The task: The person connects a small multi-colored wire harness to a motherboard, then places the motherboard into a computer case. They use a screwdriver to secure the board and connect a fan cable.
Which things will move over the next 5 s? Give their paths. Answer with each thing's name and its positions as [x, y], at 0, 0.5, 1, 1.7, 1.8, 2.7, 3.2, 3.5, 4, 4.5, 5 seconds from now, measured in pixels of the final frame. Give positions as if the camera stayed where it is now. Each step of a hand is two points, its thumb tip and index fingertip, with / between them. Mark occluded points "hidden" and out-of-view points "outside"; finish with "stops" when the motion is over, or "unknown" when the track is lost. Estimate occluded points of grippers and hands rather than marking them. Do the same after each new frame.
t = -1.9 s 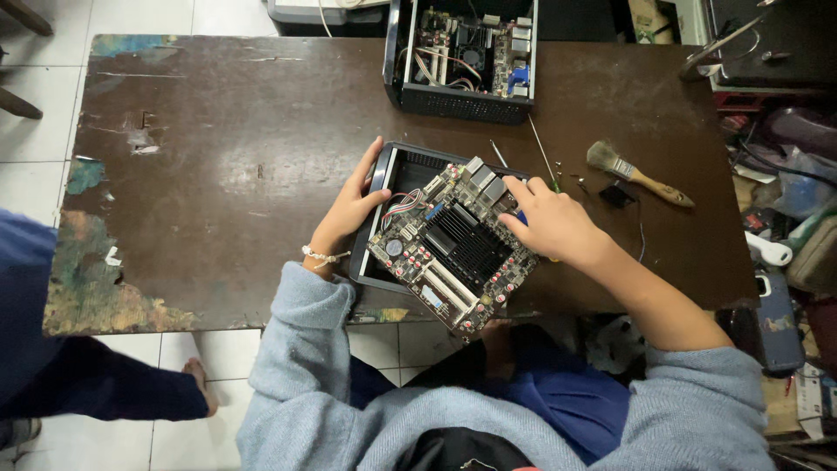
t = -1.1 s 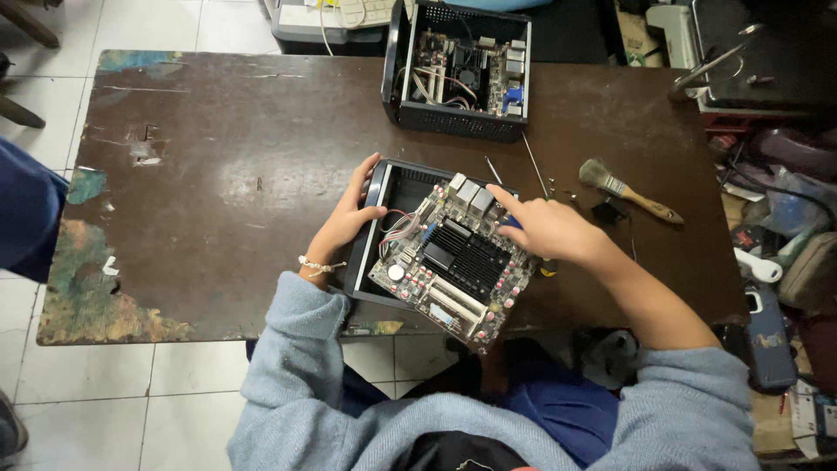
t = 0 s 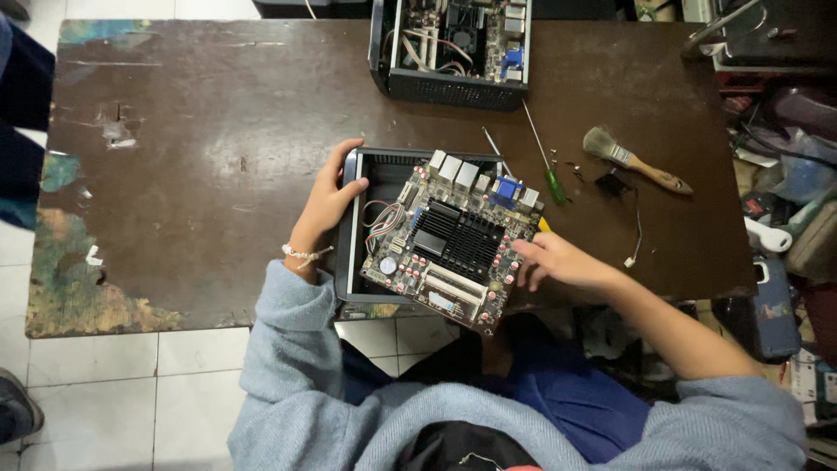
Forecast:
motherboard with black heatsink: [455, 241] [478, 244] [534, 229] [565, 209] [569, 210] [481, 208] [473, 210] [459, 210] [460, 209] [456, 222] [477, 260]
multi-colored wire harness: [385, 218] [385, 218] [385, 218] [385, 218] [421, 193] [369, 184] [371, 183] [357, 183] [358, 183] [359, 183] [408, 175]
left hand: [366, 182]/[361, 142] [363, 183]/[359, 145] [365, 184]/[361, 144] [417, 250]/[394, 154] [429, 250]/[405, 154] [369, 159]/[367, 144] [365, 161]/[341, 130] [354, 159]/[335, 135] [357, 159]/[349, 145] [356, 158]/[355, 149] [399, 169]/[408, 164]
right hand: [506, 242]/[519, 260] [524, 237]/[524, 230] [597, 233]/[601, 214] [648, 220]/[644, 196] [657, 225]/[655, 192] [539, 221]/[541, 203] [537, 224]/[556, 224] [553, 227]/[568, 164] [541, 230]/[510, 184] [537, 250]/[504, 197] [509, 332]/[527, 270]

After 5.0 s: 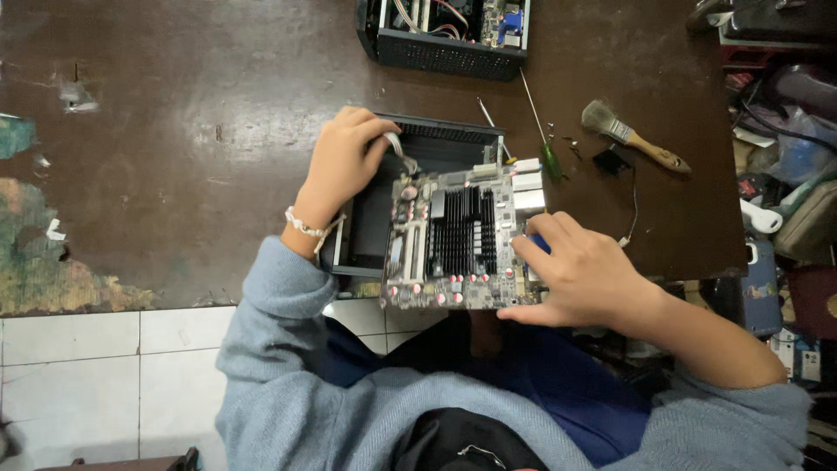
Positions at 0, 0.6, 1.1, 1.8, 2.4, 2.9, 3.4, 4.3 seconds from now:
motherboard with black heatsink: [468, 237] [429, 196] [429, 196] [431, 197] [423, 195] [425, 201] [424, 203] [410, 222]
open black computer case: [416, 200] [418, 193] [419, 192] [419, 193] [416, 192] [419, 194] [418, 198] [401, 224]
multi-colored wire harness: [395, 144] [383, 106] [380, 106] [378, 106] [375, 103] [385, 107] [377, 112] [336, 222]
left hand: [386, 139]/[396, 133] [373, 105]/[378, 97] [376, 108]/[381, 100] [374, 110]/[381, 103] [371, 108]/[382, 101] [378, 112]/[384, 106] [367, 129]/[375, 108] [398, 167]/[416, 126]
right hand: [499, 312]/[520, 248] [435, 262]/[464, 227] [443, 238]/[459, 211] [462, 240]/[478, 245] [453, 233]/[468, 232] [450, 247]/[450, 229] [487, 238]/[504, 207] [473, 208]/[491, 188]

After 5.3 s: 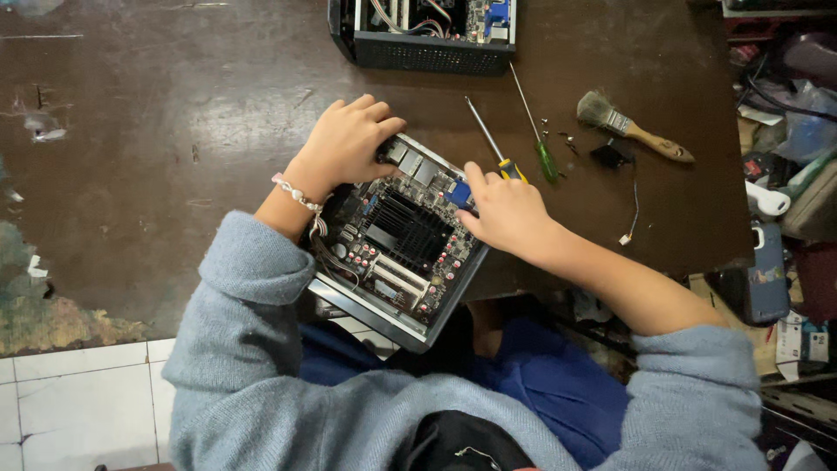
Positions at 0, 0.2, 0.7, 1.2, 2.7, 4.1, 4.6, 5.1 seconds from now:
motherboard with black heatsink: [404, 234] [401, 230] [401, 227] [402, 228] [402, 228] [401, 179] [363, 186] [364, 166]
open black computer case: [395, 237] [393, 235] [394, 233] [394, 232] [392, 230] [391, 165] [349, 166] [354, 149]
multi-colored wire harness: [323, 245] [322, 242] [321, 239] [323, 241] [325, 251] [381, 97] [371, 101] [382, 83]
left hand: [394, 175]/[392, 133] [391, 168]/[393, 135] [387, 164]/[384, 135] [391, 168]/[395, 135] [376, 165]/[362, 101] [443, 258]/[424, 240] [355, 257]/[351, 236] [381, 232]/[356, 222]
right hand: [463, 217]/[476, 185] [457, 202]/[478, 185] [457, 200]/[473, 184] [471, 208]/[487, 189] [467, 200]/[475, 175] [500, 265]/[489, 260] [453, 239]/[444, 218] [411, 216]/[418, 190]

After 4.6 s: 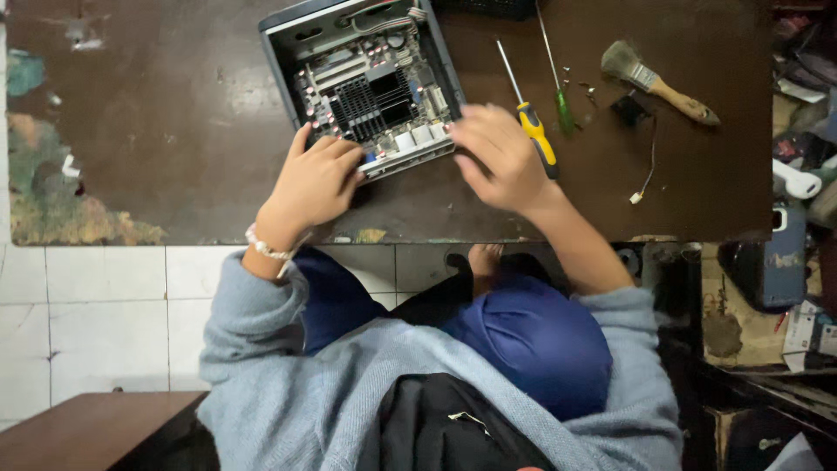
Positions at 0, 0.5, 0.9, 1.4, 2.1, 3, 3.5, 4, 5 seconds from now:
motherboard with black heatsink: [374, 107] [377, 88] [376, 69] stops
open black computer case: [362, 85] [369, 69] [371, 51] stops
multi-colored wire harness: [388, 18] [401, 2] outside stops
left hand: [361, 178]/[359, 158] [388, 158]/[366, 147] [385, 139]/[367, 124] [387, 141]/[369, 128] [387, 138]/[369, 132] [380, 144]/[355, 132] [378, 140]/[351, 133] [368, 152]/[339, 130] [371, 147]/[342, 130]
right hand: [455, 155]/[448, 132] [418, 143]/[429, 120] [429, 133]/[435, 110] [387, 143]/[415, 118] [386, 140]/[414, 119] [383, 140]/[410, 117] [384, 141]/[412, 113] [384, 139]/[398, 110] [381, 140]/[414, 114]

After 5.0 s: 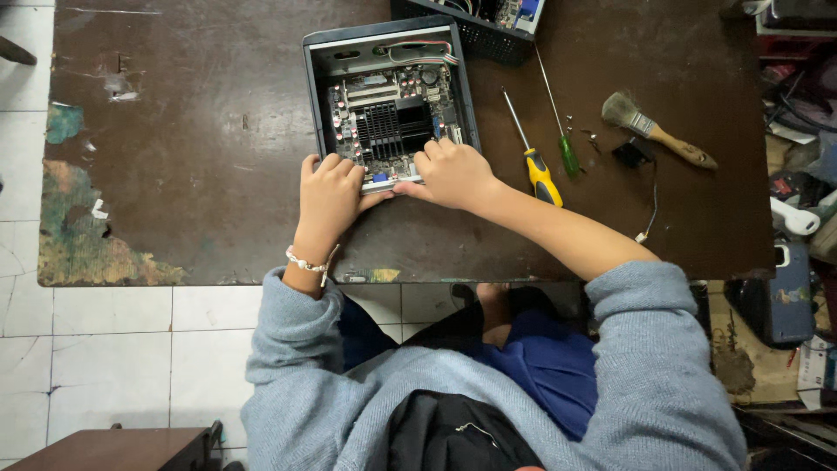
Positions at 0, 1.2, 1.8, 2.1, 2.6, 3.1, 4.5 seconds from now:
left hand: [388, 195]/[360, 180] [409, 191]/[396, 187] [403, 192]/[376, 179] [401, 184]/[376, 184] [403, 184]/[372, 178] [372, 191]/[354, 165] [373, 179]/[366, 176]
right hand: [398, 190]/[428, 165] [415, 189]/[442, 165] [402, 191]/[413, 156] [396, 186]/[420, 166] [393, 191]/[423, 165] [407, 181]/[425, 157] [426, 184]/[426, 157]

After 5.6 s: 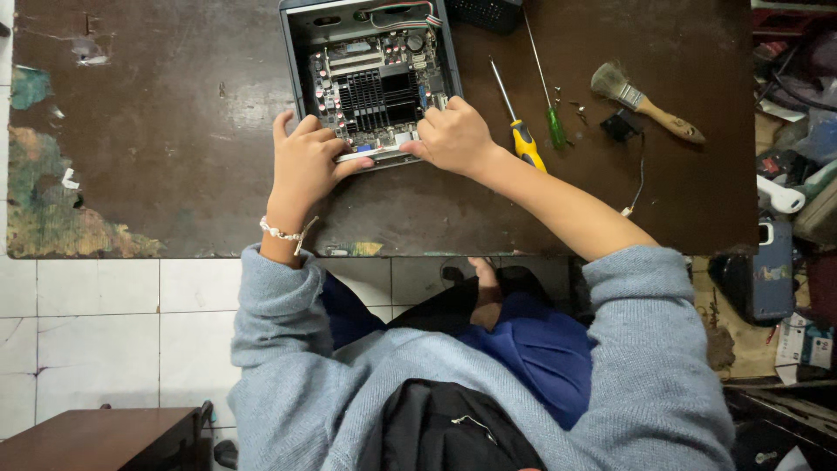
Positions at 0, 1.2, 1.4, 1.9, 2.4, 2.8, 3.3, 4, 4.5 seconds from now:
motherboard with black heatsink: [378, 94] [396, 95] stops
yellow and black screwdriver: [519, 131] [525, 128] [525, 147] [537, 192] [544, 194] [554, 200] [547, 205] [542, 201] [536, 198]
left hand: [371, 164]/[346, 153] [437, 154]/[415, 148] [436, 155]/[415, 151] [439, 154]/[413, 149] [440, 154]/[420, 138] stops
right hand: [402, 150]/[432, 135] [521, 158]/[536, 117] [525, 175]/[528, 139] [544, 207]/[527, 188] [547, 207]/[531, 189] [558, 215]/[543, 194] [548, 217]/[531, 200] [537, 216]/[536, 188] [530, 210]/[528, 191]

